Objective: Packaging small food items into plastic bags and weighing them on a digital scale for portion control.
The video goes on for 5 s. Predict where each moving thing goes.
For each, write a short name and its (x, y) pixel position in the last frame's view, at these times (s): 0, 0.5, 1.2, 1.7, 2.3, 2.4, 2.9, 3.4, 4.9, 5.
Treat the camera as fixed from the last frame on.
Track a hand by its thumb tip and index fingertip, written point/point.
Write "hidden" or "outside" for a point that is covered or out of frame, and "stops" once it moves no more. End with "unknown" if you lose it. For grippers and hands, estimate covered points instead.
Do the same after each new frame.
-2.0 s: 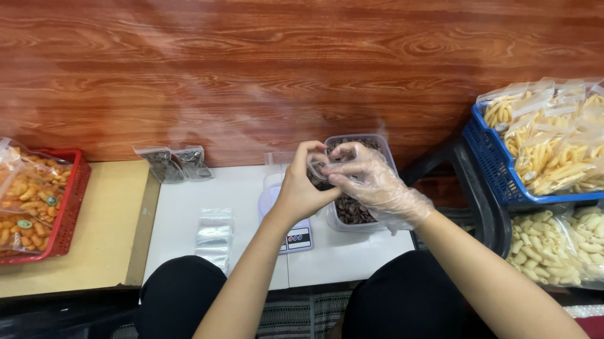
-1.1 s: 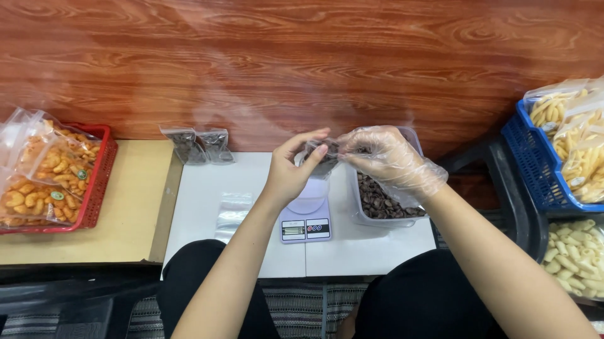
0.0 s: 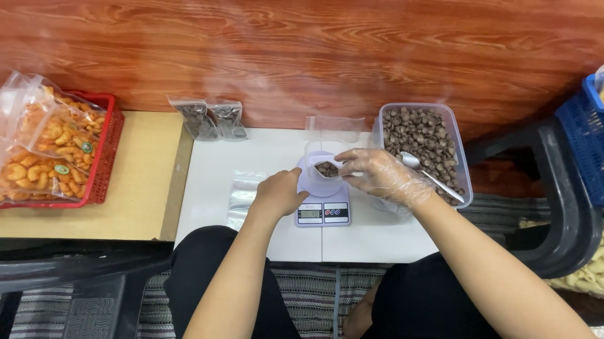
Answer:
zip bag of chocolate cereal: (327, 169) (326, 171) (325, 172) (325, 172) (319, 149) (314, 146) (336, 149) (348, 151) (313, 155) (297, 150)
left hand: (303, 194)/(297, 174) (300, 199)/(294, 177) (290, 198)/(284, 177) (309, 202)/(298, 156) (328, 159)/(317, 141) (320, 142)/(311, 131) (347, 158)/(333, 135) (357, 181)/(343, 154) (335, 160)/(325, 149) (320, 149)/(311, 140)
right hand: (344, 180)/(337, 175) (350, 184)/(340, 180) (363, 168)/(352, 169) (361, 171)/(354, 167) (352, 178)/(349, 176) (351, 181)/(347, 177) (337, 184)/(335, 173) (368, 145)/(371, 124) (351, 140)/(343, 126) (350, 156)/(341, 151)

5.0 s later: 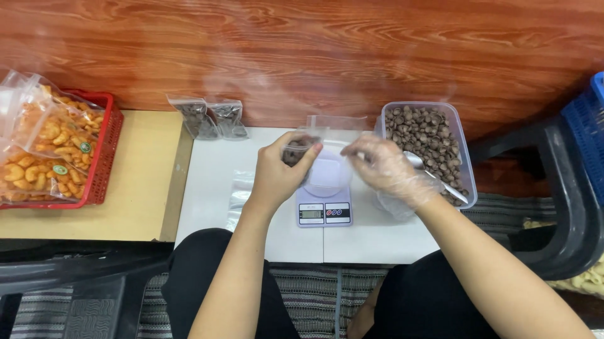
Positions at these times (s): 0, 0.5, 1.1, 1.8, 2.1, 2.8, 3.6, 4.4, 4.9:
zip bag of chocolate cereal: (298, 150) (273, 143) (273, 142) (273, 143) (270, 141) (264, 140) (265, 137) (266, 136) (260, 137)
small clear plastic cup: (328, 169) (335, 144) (323, 167) stops
empty clear zip bag: (337, 123) (337, 123) (337, 123) (337, 123) (337, 123) (337, 123) (332, 137) stops
left hand: (321, 149)/(312, 140) (299, 138)/(281, 123) (302, 139)/(282, 126) (273, 125)/(262, 121) (287, 129)/(266, 124) (287, 130)/(264, 125) (288, 131)/(265, 125) (288, 130)/(265, 124) (283, 132)/(260, 125)
right hand: (351, 156)/(343, 151) (348, 170)/(351, 175) (342, 195)/(338, 187) (357, 236)/(350, 225) (354, 238)/(333, 211) (352, 225)/(339, 215) (357, 135)/(358, 133) (362, 234)/(345, 217) (352, 131)/(348, 133)

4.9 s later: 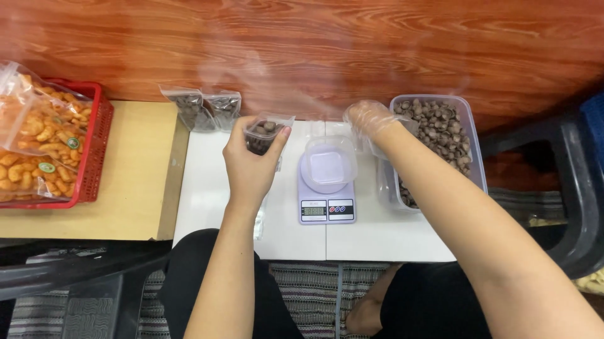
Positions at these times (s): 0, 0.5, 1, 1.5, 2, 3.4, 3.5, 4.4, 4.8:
empty clear zip bag: (336, 133) (336, 133) (336, 133) (338, 132) (347, 111) (346, 124) (346, 125) (360, 132) (360, 132)
left hand: (290, 131)/(266, 123) (287, 129)/(262, 123) (290, 129)/(264, 122) (292, 130)/(267, 122) (299, 134)/(276, 127) (292, 129)/(267, 121) (294, 129)/(269, 123) (299, 134)/(275, 125) (302, 134)/(278, 125)
right hand: (359, 125)/(355, 126) (354, 127)/(353, 130) (353, 133)/(354, 134) (363, 116)/(361, 123) (370, 93)/(367, 98) (348, 131)/(346, 120) (346, 136)/(343, 121) (366, 242)/(349, 212) (360, 240)/(345, 215)

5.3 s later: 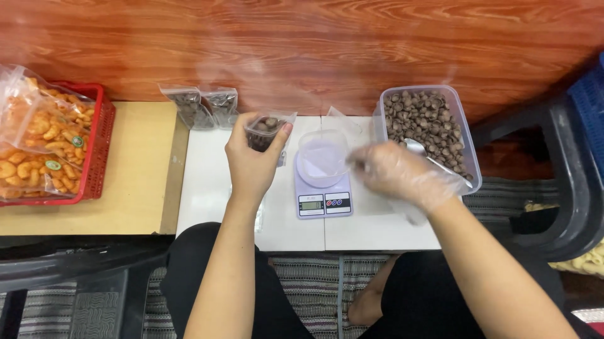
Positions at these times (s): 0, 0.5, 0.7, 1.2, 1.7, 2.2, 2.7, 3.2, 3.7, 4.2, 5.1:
zip bag of chocolate cereal: (267, 134) (265, 130) (262, 129) (263, 126) (265, 126) (280, 126) (329, 137) (327, 137) (328, 154) (323, 162) (333, 169)
empty clear zip bag: (343, 121) (338, 105) (321, 76) (318, 111) (323, 123) (337, 130) stops
left hand: (292, 127)/(267, 119) (289, 124)/(265, 117) (287, 123)/(261, 114) (287, 121)/(262, 113) (289, 122)/(266, 114) (302, 123)/(279, 111) (353, 146)/(334, 118) (298, 148)/(289, 120) (298, 149)/(299, 139) (299, 137)/(306, 127) (290, 135)/(283, 117)
right hand: (360, 171)/(354, 166) (341, 119)/(340, 112) (356, 75)/(354, 66) (331, 115)/(335, 115) (354, 128)/(344, 120) (339, 82)/(327, 78) (341, 145)/(336, 142) (343, 130)/(337, 130) (347, 158)/(337, 155) (340, 174)/(332, 173) (381, 153)/(370, 151)

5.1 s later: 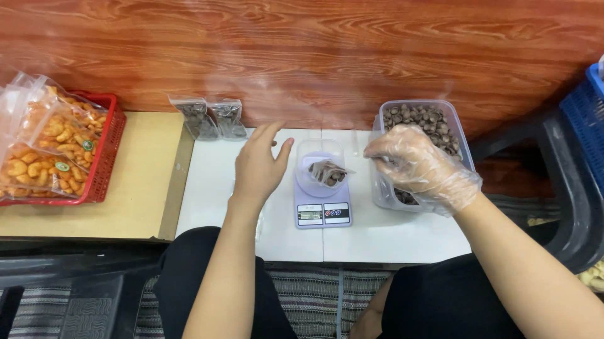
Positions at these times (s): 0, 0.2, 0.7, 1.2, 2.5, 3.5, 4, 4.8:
zip bag of chocolate cereal: (327, 173) (327, 173) (327, 173) (345, 151) (407, 148) (408, 146) (418, 143) (389, 122)
left hand: (289, 141)/(283, 125) (275, 149)/(269, 130) (333, 203)/(330, 151) (351, 165)/(354, 140) (411, 165)/(422, 117) (410, 164)/(421, 111) (410, 162)/(425, 118) (410, 131)/(391, 114)
right hand: (376, 159)/(366, 157) (382, 160)/(371, 154) (373, 164)/(364, 160) (378, 147)/(369, 145) (394, 149)/(394, 134) (403, 149)/(400, 130) (414, 150)/(412, 136) (430, 125)/(434, 116)

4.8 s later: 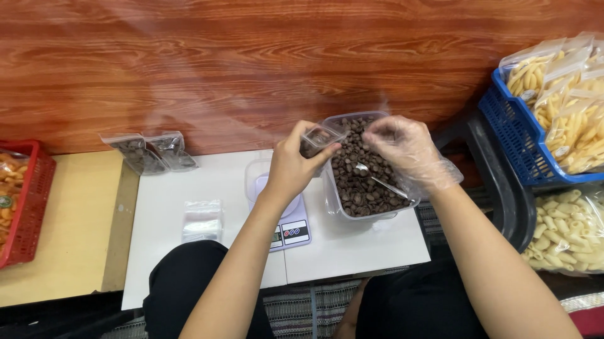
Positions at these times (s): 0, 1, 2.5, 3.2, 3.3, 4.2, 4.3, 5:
zip bag of chocolate cereal: (319, 142) (268, 157) (267, 194) (267, 194) (267, 194) (244, 207) (239, 209) (237, 226)
left hand: (341, 148)/(321, 133) (265, 179)/(241, 126) (215, 168)/(202, 161) (248, 210)/(229, 162) (272, 226)/(255, 169) (267, 197)/(264, 185) (264, 194)/(260, 180) (262, 195)/(261, 188)
right hand: (361, 139)/(363, 130) (287, 155)/(286, 149) (300, 181)/(291, 174) (306, 173)/(291, 169) (302, 194)/(283, 187) (270, 184)/(261, 188) (263, 187)/(254, 183) (260, 191)/(241, 200)

